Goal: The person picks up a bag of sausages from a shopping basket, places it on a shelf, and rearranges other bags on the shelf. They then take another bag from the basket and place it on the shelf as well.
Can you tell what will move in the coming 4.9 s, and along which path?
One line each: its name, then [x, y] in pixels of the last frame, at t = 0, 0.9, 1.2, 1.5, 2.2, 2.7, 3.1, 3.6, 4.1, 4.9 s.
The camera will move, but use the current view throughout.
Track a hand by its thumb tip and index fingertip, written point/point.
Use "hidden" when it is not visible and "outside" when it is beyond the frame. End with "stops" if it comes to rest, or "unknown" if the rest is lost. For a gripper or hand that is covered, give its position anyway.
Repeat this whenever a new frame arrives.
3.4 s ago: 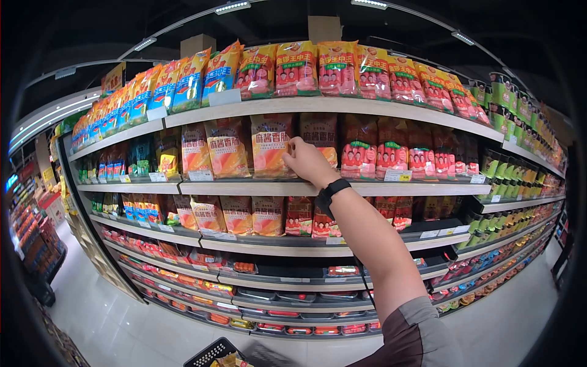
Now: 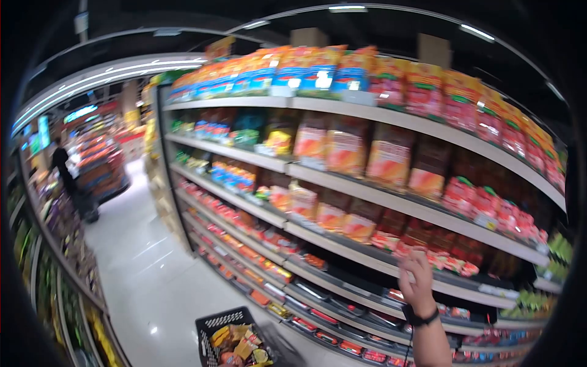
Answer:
black shopping basket with yellow handle: [234, 343] [195, 332] [188, 328] [195, 328] [216, 334] [219, 337] [222, 336] [234, 335] [242, 349] [242, 341]
left hand: [243, 364]/outside outside/[233, 365] outside outside outside outside outside [235, 341]/[232, 342] [250, 338]/[249, 338] [241, 343]/[242, 344]
right hand: [401, 271]/[402, 266] [251, 362]/[253, 357] outside outside outside outside outside outside outside outside

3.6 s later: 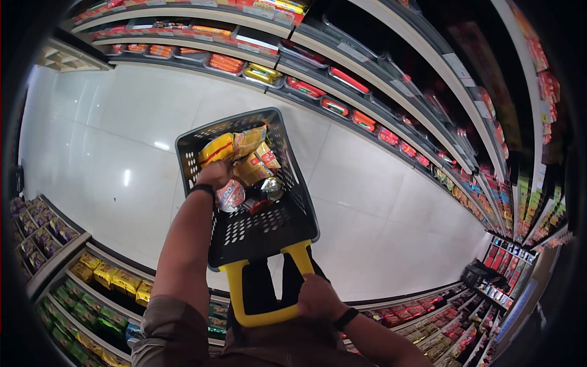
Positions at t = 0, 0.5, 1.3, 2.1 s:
black shopping basket with yellow handle: [248, 188] [253, 182] [257, 180] hidden
tan snack packet with red label: [253, 168] [253, 168] [259, 163] outside
left hand: [231, 168]/[225, 170] [245, 144]/[240, 142] [246, 173]/[246, 171] unknown
right hand: [298, 303]/[307, 304] [296, 314]/[305, 313] [295, 309]/[303, 308] [341, 302]/[329, 266]

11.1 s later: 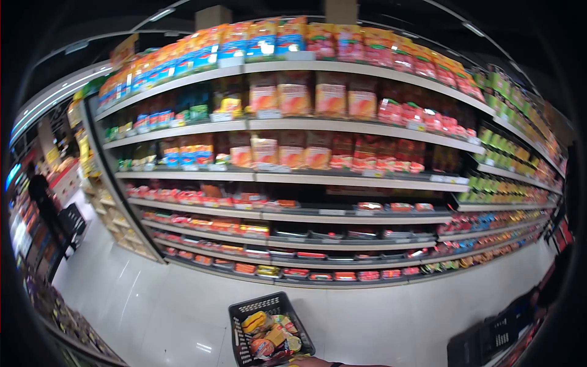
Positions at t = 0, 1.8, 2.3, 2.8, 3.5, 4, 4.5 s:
black shopping basket with yellow handle: hidden [242, 312] [242, 312] [242, 312] [205, 316] [186, 307] [185, 280]

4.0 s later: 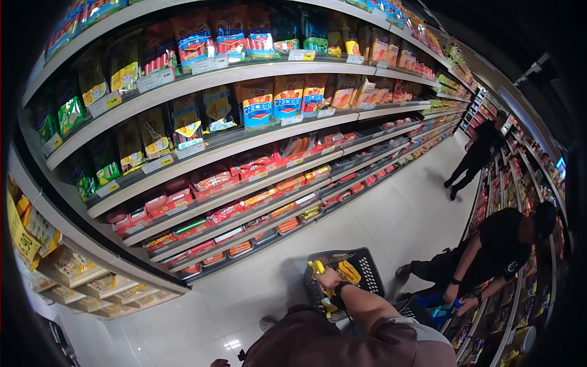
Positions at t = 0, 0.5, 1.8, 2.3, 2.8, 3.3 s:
black shopping basket with yellow handle: [347, 280] [312, 264] [298, 259] stops
tan snack packet with red label: [354, 257] [354, 257] [354, 257] [354, 257] [354, 257] [299, 278]
left hand: [223, 359]/[226, 359] [220, 362]/[220, 360] [233, 343]/[235, 347] [226, 343]/[229, 348] [227, 346]/[227, 349] [230, 333]/[228, 336]
right hand: [315, 276]/[318, 280] [275, 274]/[283, 274] [316, 271]/[318, 274] [304, 280]/[304, 280] [308, 275]/[309, 269] [302, 269]/[305, 273]

